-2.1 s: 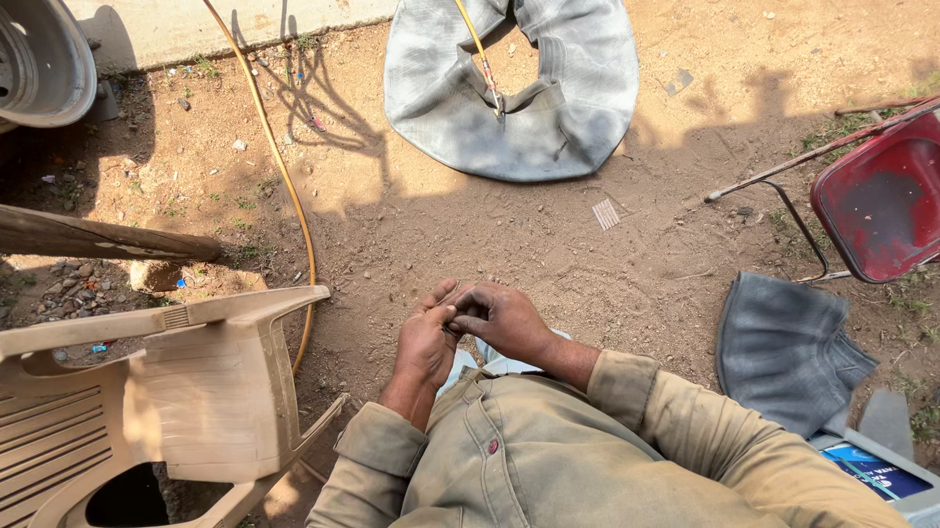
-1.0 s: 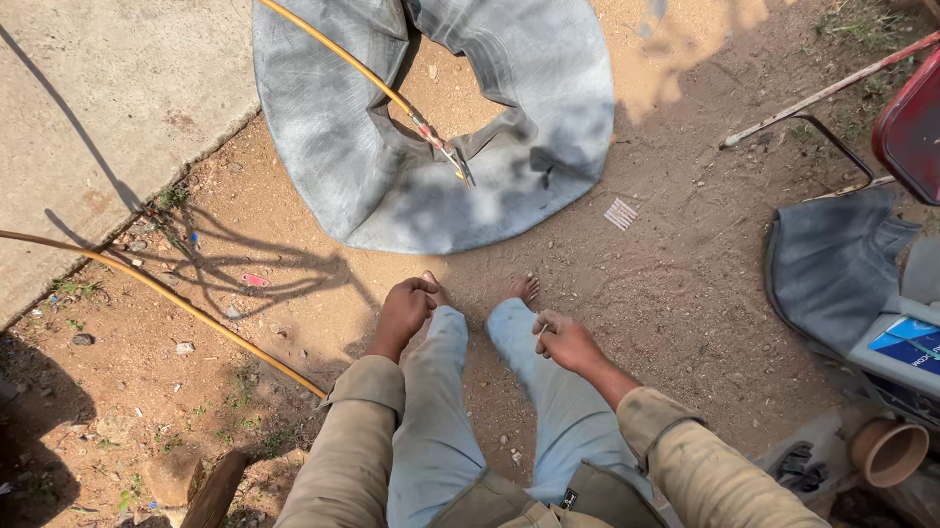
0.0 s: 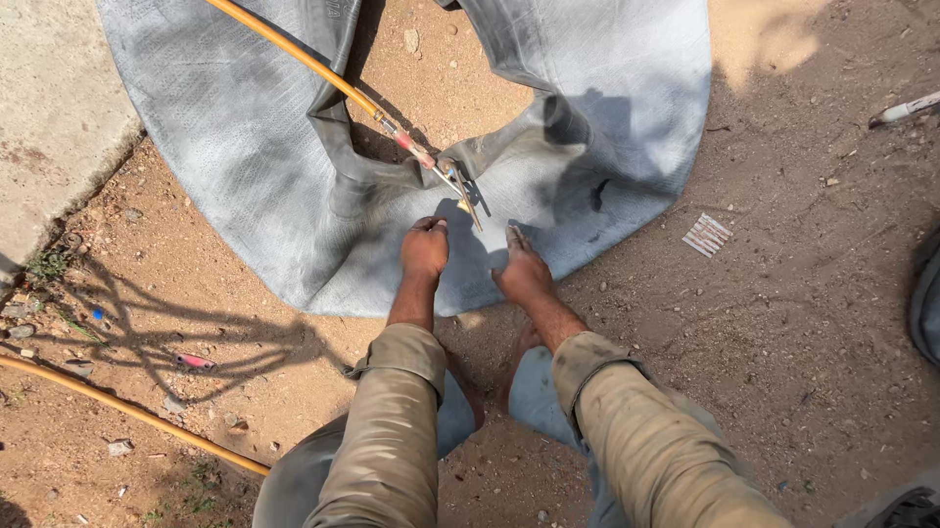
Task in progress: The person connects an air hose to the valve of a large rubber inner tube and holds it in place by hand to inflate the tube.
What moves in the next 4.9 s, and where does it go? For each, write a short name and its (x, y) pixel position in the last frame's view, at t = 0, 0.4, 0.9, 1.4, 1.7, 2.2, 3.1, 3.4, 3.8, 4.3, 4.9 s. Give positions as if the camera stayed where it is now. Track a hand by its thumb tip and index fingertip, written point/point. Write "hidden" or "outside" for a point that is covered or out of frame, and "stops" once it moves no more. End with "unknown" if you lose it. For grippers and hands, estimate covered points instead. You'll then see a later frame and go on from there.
orange air hose with metal chuck: (326, 73) (294, 27) (343, 32) (362, 59) (349, 94) stops
large gray rubber inner tube: (286, 125) (286, 125) (286, 125) (286, 125) (371, 77) (362, 126) (370, 139) (371, 132) (380, 123) stops
small metal valve tool: hidden hidden hidden hidden hidden hidden hidden hidden (495, 169) (519, 178) (534, 154)
left hand: (442, 224)/(441, 222) (470, 217)/(469, 228) (417, 232)/(407, 238) (452, 202)/(425, 195) (481, 187)/(481, 169) (514, 204)/(483, 206) (508, 203)/(489, 213) (515, 202)/(491, 207) (505, 184)/(506, 154) (514, 196)/(516, 144) (523, 181)/(528, 171)
right hand: (494, 272)/(515, 224) (479, 282)/(503, 233) (531, 265)/(542, 242) (562, 211)/(553, 200) (552, 208)/(541, 204) (537, 201)/(536, 193) (502, 186)/(498, 181) (521, 196)/(514, 166) (532, 176)/(527, 167) (520, 165)/(523, 161) (542, 151)/(545, 149)

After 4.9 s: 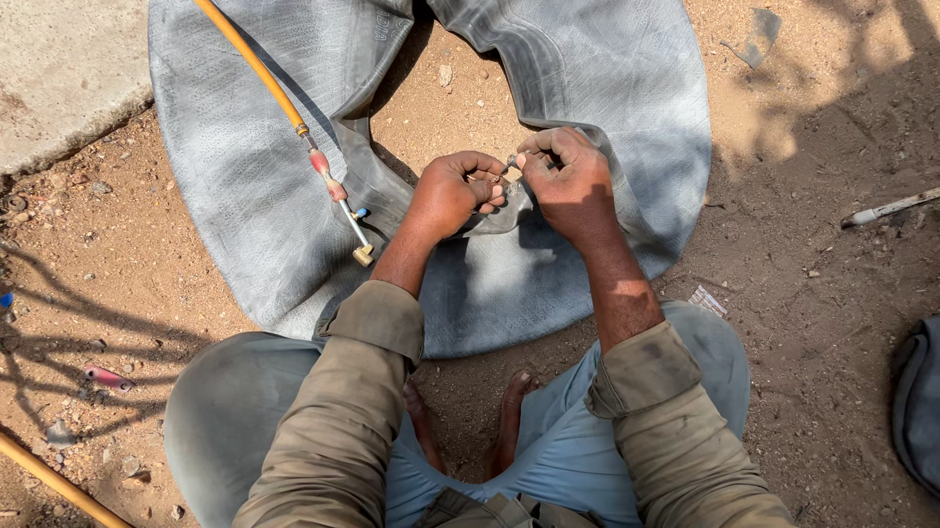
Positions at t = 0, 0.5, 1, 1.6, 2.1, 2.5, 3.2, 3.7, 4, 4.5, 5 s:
orange air hose with metal chuck: (264, 75) (264, 75) (264, 75) (264, 75) (264, 75) (264, 75) (264, 75) (264, 75) (264, 75) (264, 75) (235, 46)
large gray rubber inner tube: (311, 103) (308, 106) (307, 109) (298, 89) (309, 36) (314, 32) (314, 29) (319, 37) (321, 31) (328, 20) (287, 94)
small metal valve tool: (513, 160) (510, 162) (510, 167) hidden hidden hidden hidden (500, 178) (497, 166) (515, 160) (532, 154)
left hand: (496, 185)/(501, 173) (497, 180)/(503, 170) (498, 181)/(502, 170) (503, 182)/(505, 171) (494, 179)/(494, 175) (489, 182)/(491, 176) (486, 182)/(486, 172) (483, 183)/(487, 175) (482, 183)/(484, 173) (487, 182)/(492, 176) (368, 167)/(339, 151)
right hand: (521, 157)/(525, 153) (517, 158)/(522, 155) (517, 158)/(523, 158) (517, 162)/(527, 164) (510, 164)/(524, 172) (506, 165)/(520, 177) (500, 164)/(513, 175) (488, 174)/(512, 168) (490, 177)/(493, 155) (495, 156)/(513, 173) (509, 147)/(508, 154)

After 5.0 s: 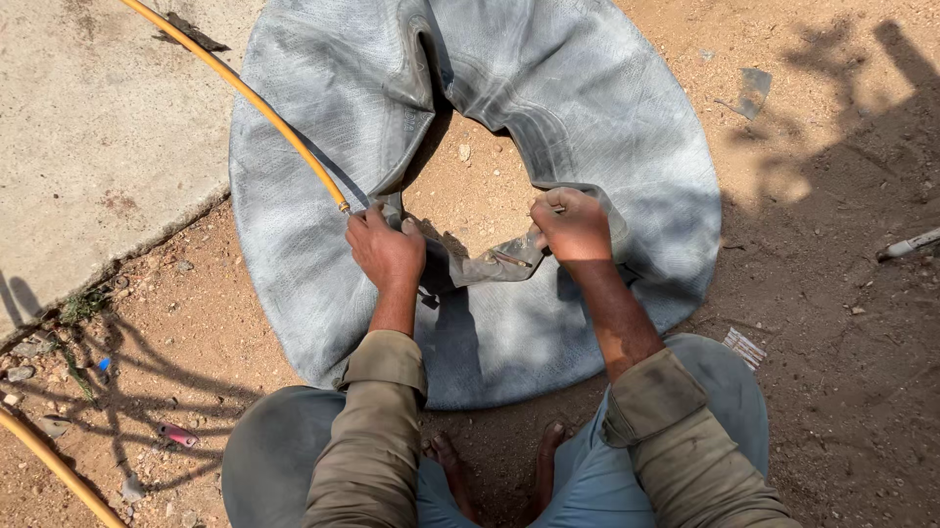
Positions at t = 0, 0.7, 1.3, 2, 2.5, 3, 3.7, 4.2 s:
orange air hose with metal chuck: (297, 142) (395, 136) (599, 134) (732, 197) (710, 175) (658, 173) (629, 155) (617, 152)
large gray rubber inner tube: (345, 161) (345, 161) (347, 177) (343, 186) (339, 183) stops
small metal valve tool: (557, 208) (571, 185) hidden hidden hidden hidden hidden hidden
left hand: (408, 228)/(382, 215) (512, 261)/(502, 242) (519, 251)/(504, 248) (477, 179)/(502, 220) (494, 186)/(507, 222) (491, 208)/(488, 241) (487, 211)/(483, 233) (483, 212)/(483, 234)
right hand: (534, 204)/(534, 210) (566, 163)/(553, 143) (593, 156)/(617, 189) (777, 132)/(756, 195) (716, 116)/(712, 161) (623, 169)/(634, 196) (590, 168)/(593, 182) (579, 167)/(585, 186)

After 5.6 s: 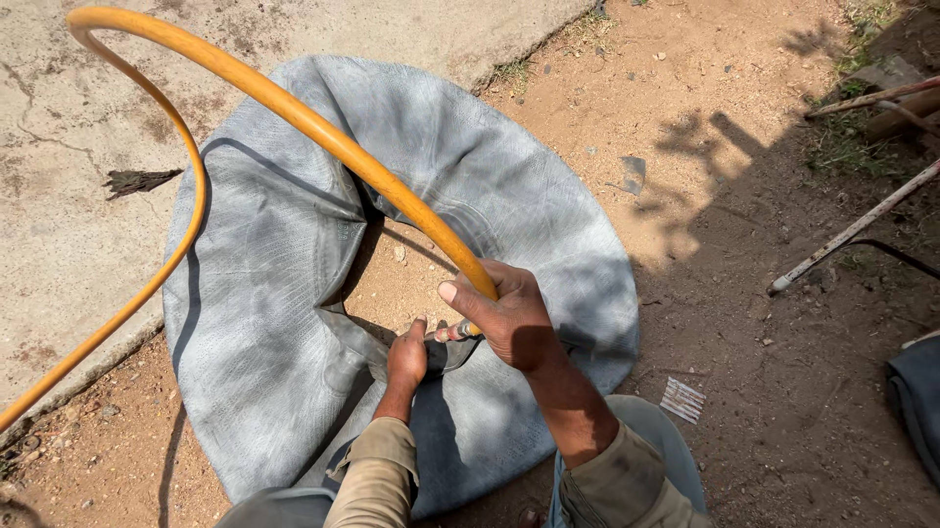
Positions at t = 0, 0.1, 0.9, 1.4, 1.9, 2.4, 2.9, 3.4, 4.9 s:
orange air hose with metal chuck: (455, 249) (456, 251) (457, 255) (428, 274) (427, 273) (424, 269) (420, 282) (439, 274) (448, 272)
large gray rubber inner tube: (279, 279) (279, 279) (278, 280) (279, 271) (279, 262) (278, 256) (284, 260) (279, 267) (278, 278)
right hand: (449, 292)/(466, 307) (449, 292)/(467, 308) (451, 292)/(463, 303) (432, 307)/(437, 323) (434, 304)/(444, 317) (433, 300)/(446, 318) (429, 307)/(456, 324) (439, 297)/(445, 311) (438, 298)/(446, 310)

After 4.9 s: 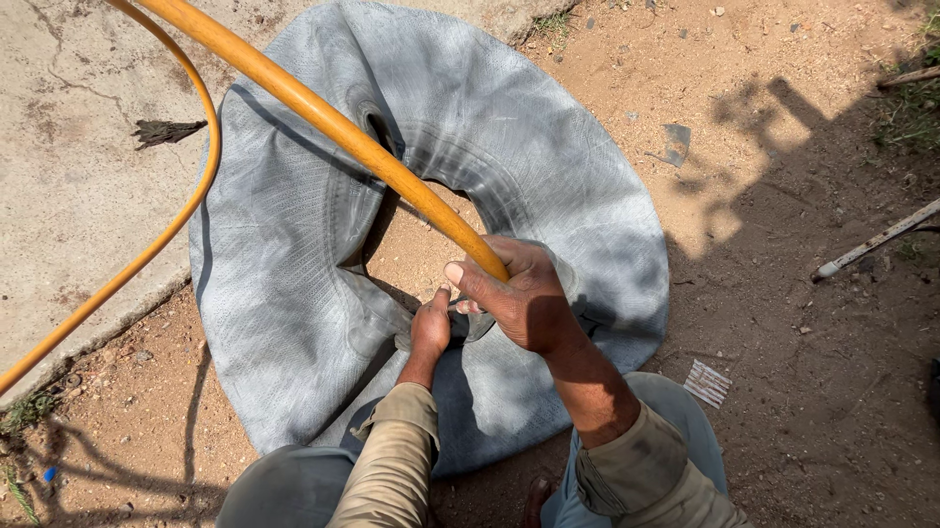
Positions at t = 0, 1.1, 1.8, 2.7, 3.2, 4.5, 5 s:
orange air hose with metal chuck: (467, 239) (469, 223) (458, 230) (454, 234) (462, 234) (509, 200) (496, 212)
large gray rubber inner tube: (297, 235) (291, 240) (290, 232) (290, 227) (292, 236) (297, 278) (287, 264)
right hand: (452, 271)/(460, 283) (462, 265)/(457, 262) (457, 269)/(464, 279) (453, 267)/(457, 276) (454, 270)/(459, 274) (471, 256)/(483, 272) (460, 256)/(472, 273)

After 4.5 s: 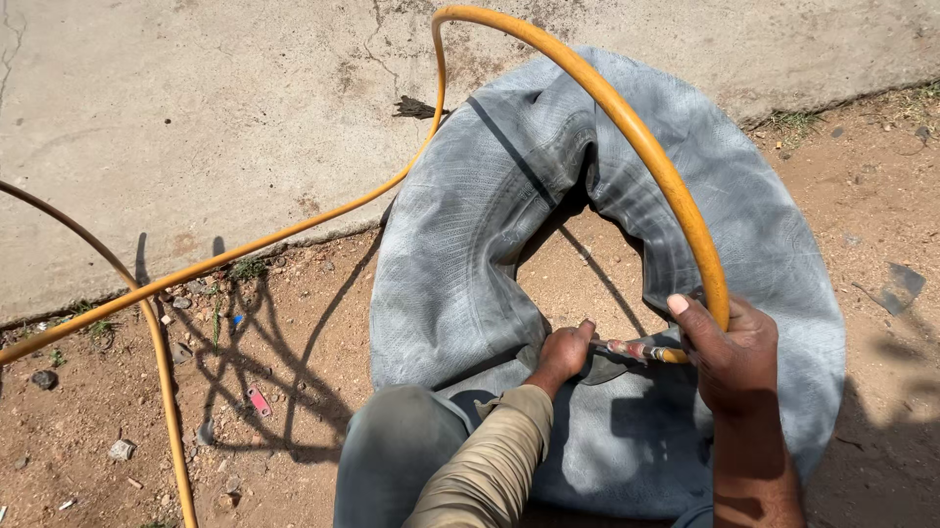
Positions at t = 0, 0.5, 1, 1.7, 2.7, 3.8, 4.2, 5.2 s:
orange air hose with metal chuck: (708, 264) (690, 270) (694, 263) (621, 259) (568, 222) (564, 221) (644, 224) (673, 238)
large gray rubber inner tube: (463, 257) (462, 242) (459, 247) (471, 193) (532, 152) (476, 171) (438, 204) (450, 207)
left hand: (588, 322)/(585, 341) (585, 316)/(592, 333) (585, 317)/(591, 336) (577, 302)/(570, 320) (594, 294)/(589, 295) (567, 297)/(564, 309) (561, 302)/(555, 307) (569, 299)/(563, 323)
right hand: (676, 300)/(679, 320) (666, 296)/(667, 316) (669, 295)/(675, 319) (648, 285)/(650, 301) (630, 275)/(626, 296) (626, 264)/(629, 283) (631, 249)/(636, 271) (650, 254)/(654, 282)

